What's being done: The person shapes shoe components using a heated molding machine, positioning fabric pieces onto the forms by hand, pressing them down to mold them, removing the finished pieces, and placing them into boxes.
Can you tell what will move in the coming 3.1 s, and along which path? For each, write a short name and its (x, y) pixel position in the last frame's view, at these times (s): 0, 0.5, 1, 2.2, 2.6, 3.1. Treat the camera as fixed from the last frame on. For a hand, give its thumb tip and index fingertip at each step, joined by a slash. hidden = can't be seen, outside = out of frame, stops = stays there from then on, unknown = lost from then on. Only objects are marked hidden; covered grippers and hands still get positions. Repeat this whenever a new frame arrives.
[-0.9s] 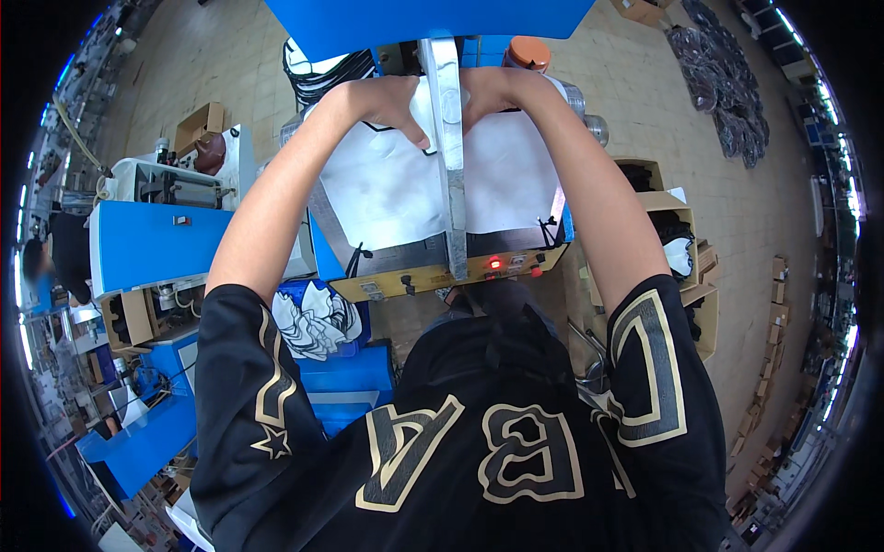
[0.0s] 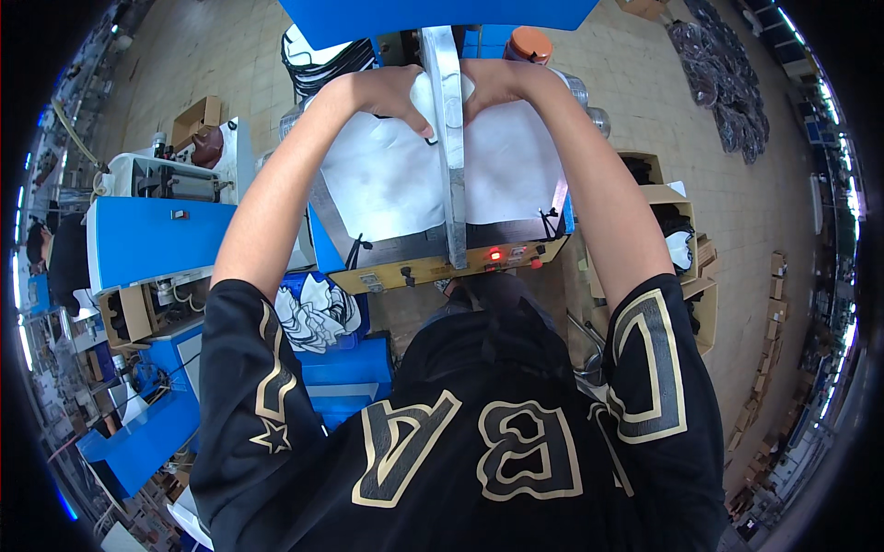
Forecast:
left hand: (420, 137)/(420, 94) (412, 75)/(406, 87) (417, 80)/(413, 81) (419, 330)/(413, 335) (347, 121)/(345, 131) (334, 70)/(336, 59)
right hand: (461, 128)/(444, 78) (463, 69)/(471, 78) (463, 73)/(465, 74) (554, 283)/(549, 285) (553, 300)/(547, 300) (570, 328)/(566, 329)

